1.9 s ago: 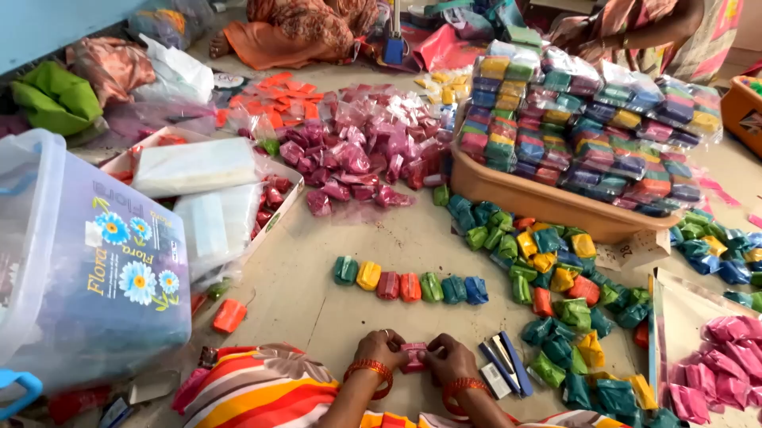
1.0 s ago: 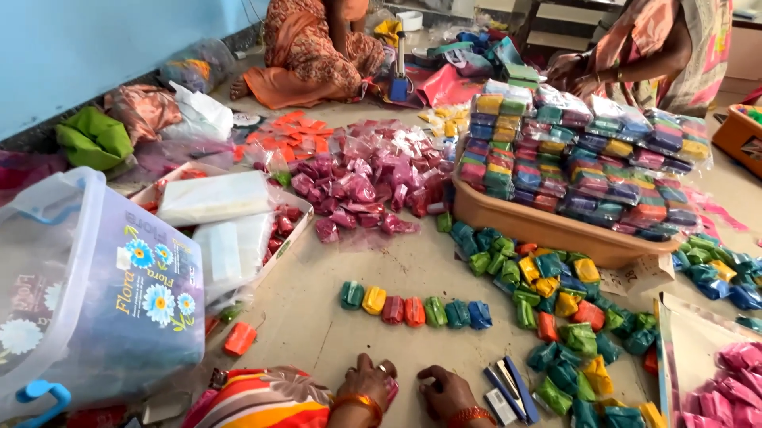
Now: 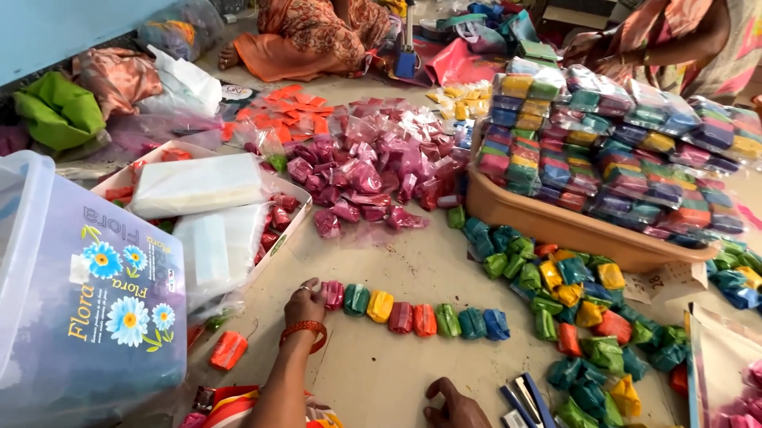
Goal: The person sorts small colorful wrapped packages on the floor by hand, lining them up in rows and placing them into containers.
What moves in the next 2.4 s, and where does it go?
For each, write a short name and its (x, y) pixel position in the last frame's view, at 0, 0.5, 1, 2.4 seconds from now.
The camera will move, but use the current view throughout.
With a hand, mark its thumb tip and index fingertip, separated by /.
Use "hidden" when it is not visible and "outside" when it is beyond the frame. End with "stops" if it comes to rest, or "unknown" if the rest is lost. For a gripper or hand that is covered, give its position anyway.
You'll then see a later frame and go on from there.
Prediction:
left hand: (326, 291)/(316, 280) (371, 377)/(371, 351) (403, 400)/(409, 361) (410, 374)/(404, 341)
right hand: (428, 411)/(433, 395) (448, 406)/(447, 387) (458, 390)/(448, 365) (428, 373)/(420, 341)

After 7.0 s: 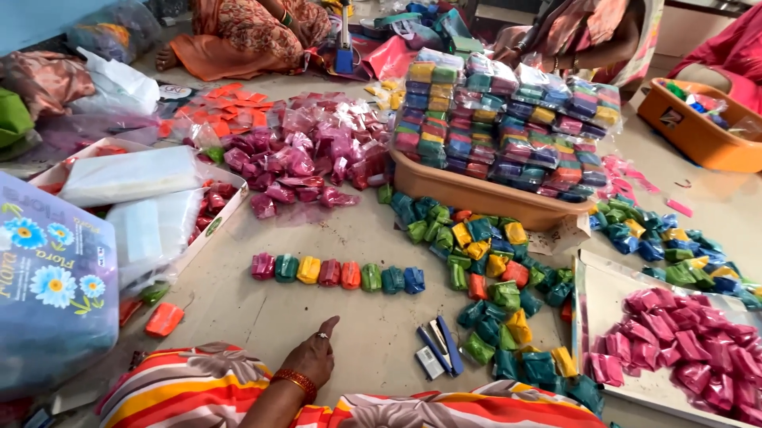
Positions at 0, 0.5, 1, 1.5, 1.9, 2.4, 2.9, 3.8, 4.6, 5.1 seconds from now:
purple wrapped packet: hidden hidden hidden (377, 359) (384, 342) (384, 343) (373, 349) (446, 283) (429, 283) (427, 280)
purple wrapped packet: hidden hidden hidden (344, 356) (333, 354) (318, 352) (303, 349) (303, 349) (303, 349) (308, 344)
left hand: (329, 356)/(332, 317) (334, 358)/(337, 320) (334, 365)/(339, 345) (347, 323)/(352, 334) (331, 328)/(320, 320) (319, 321)/(319, 311) (306, 315)/(302, 307) (283, 308)/(279, 306) (287, 310)/(284, 310) (313, 354)/(314, 325)

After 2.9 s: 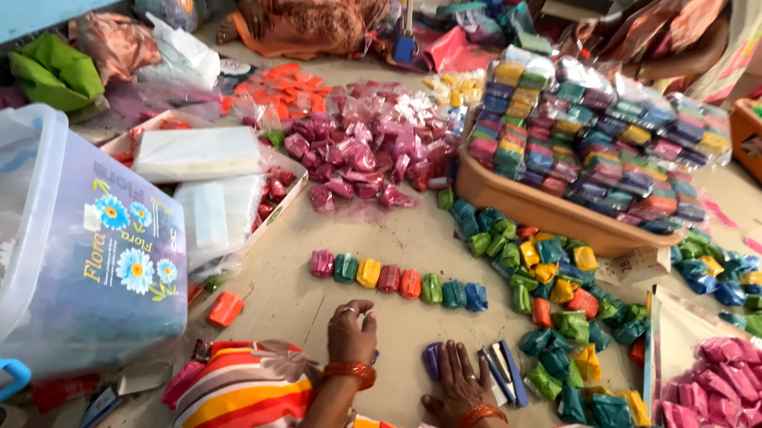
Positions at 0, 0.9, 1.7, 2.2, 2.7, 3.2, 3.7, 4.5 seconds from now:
purple wrapped packet: (435, 360) (510, 299) (493, 296) (499, 295) (504, 302) stops
purple wrapped packet: (374, 355) (374, 355) (374, 355) (371, 345) (404, 355) (413, 348) stops
left hand: (370, 315)/(367, 305) (343, 302)/(338, 298) (349, 305)/(344, 304) (372, 355)/(373, 324) (402, 373)/(394, 341) (408, 346)/(401, 332) (410, 352)/(404, 343) (409, 350)/(396, 348)
right hand: (421, 392)/(443, 338) (512, 309)/(518, 310) (482, 301)/(492, 302) (484, 302)/(491, 301) (409, 369)/(412, 338) (422, 352)/(418, 340) (428, 344)/(423, 343) (418, 351)/(430, 354)

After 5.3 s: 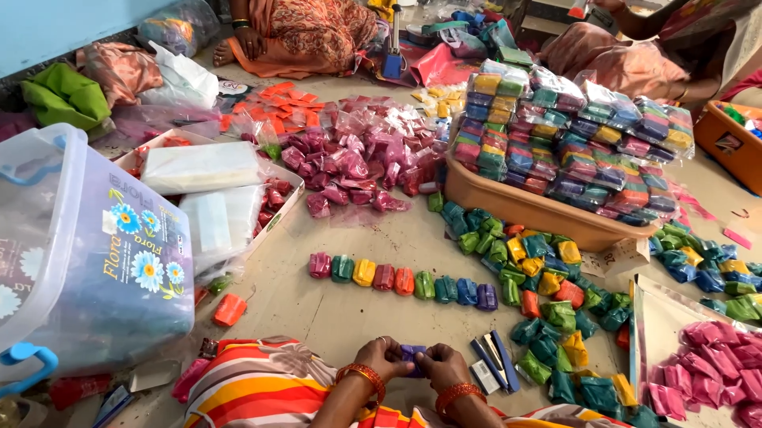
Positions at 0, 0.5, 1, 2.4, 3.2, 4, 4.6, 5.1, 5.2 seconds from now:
purple wrapped packet: (412, 358) (406, 359) (405, 356) (402, 385) (412, 401) stops
bright pink wrapped packet: hidden hidden hidden hidden (492, 314) (401, 357) (401, 354) (398, 349) (396, 347)
left hand: (410, 366)/(399, 357) (397, 367)/(389, 361) (405, 361)/(390, 359) (400, 381)/(387, 370) (414, 348)/(411, 336) (395, 348)/(391, 343) (393, 349)/(391, 341) (392, 351)/(387, 347) (392, 352)/(387, 349)
right hand: (419, 354)/(423, 360) (415, 364)/(423, 358) (414, 363)/(416, 357) (648, 369)/(653, 376) (501, 311)/(494, 301) (409, 354)/(412, 351) (414, 361)/(411, 357) (403, 381)/(402, 342) (400, 383)/(401, 343)

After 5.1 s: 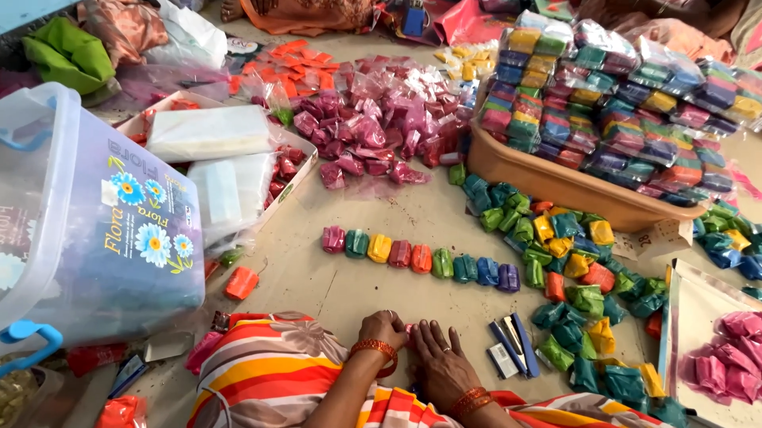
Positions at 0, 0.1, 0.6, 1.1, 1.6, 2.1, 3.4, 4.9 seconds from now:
bright pink wrapped packet: (411, 333) (409, 331) (419, 340) (418, 347) (419, 339) (423, 323) (419, 334) (391, 334)
left hand: (405, 335)/(400, 331) (405, 336)/(400, 332) (408, 323)/(397, 326) (413, 340)/(400, 330) (407, 334)/(408, 323) (410, 320)/(409, 312) (402, 330)/(396, 317) (394, 334)/(371, 317)
right hand: (415, 366)/(416, 327) (413, 368)/(415, 327) (448, 324)/(448, 327) (427, 344)/(435, 348) (432, 341)/(431, 330) (434, 330)/(439, 327) (432, 331)/(434, 333) (418, 325)/(413, 322)

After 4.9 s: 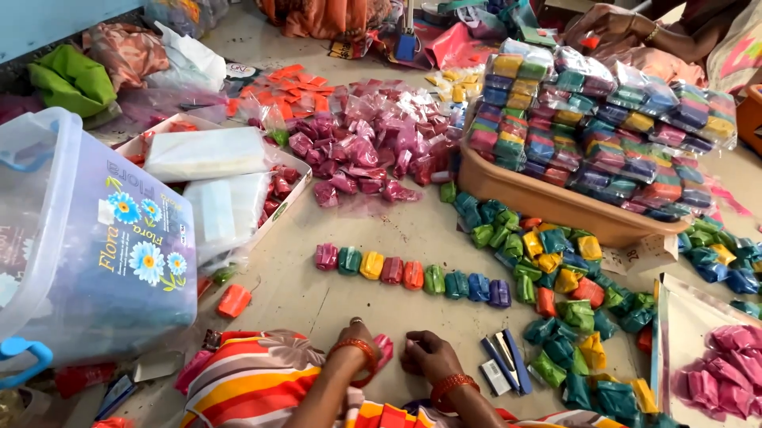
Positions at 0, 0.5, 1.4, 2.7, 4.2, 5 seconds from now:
bright pink wrapped packet: (382, 351) (400, 379) (393, 311) (436, 300) (431, 282) (431, 282)
green wrapped packet: (433, 279) (433, 279) (431, 289) (436, 351) (397, 341) hidden
left hand: (386, 351)/(363, 333) (401, 389)/(379, 374) (395, 307)/(384, 308) (421, 322)/(423, 306) (400, 366)/(392, 328) (337, 313)/(344, 298)
right hand: (410, 341)/(405, 338) (414, 344)/(410, 344) (439, 311)/(440, 292) (443, 301)/(446, 303) (410, 337)/(408, 336) (433, 373)/(438, 363)

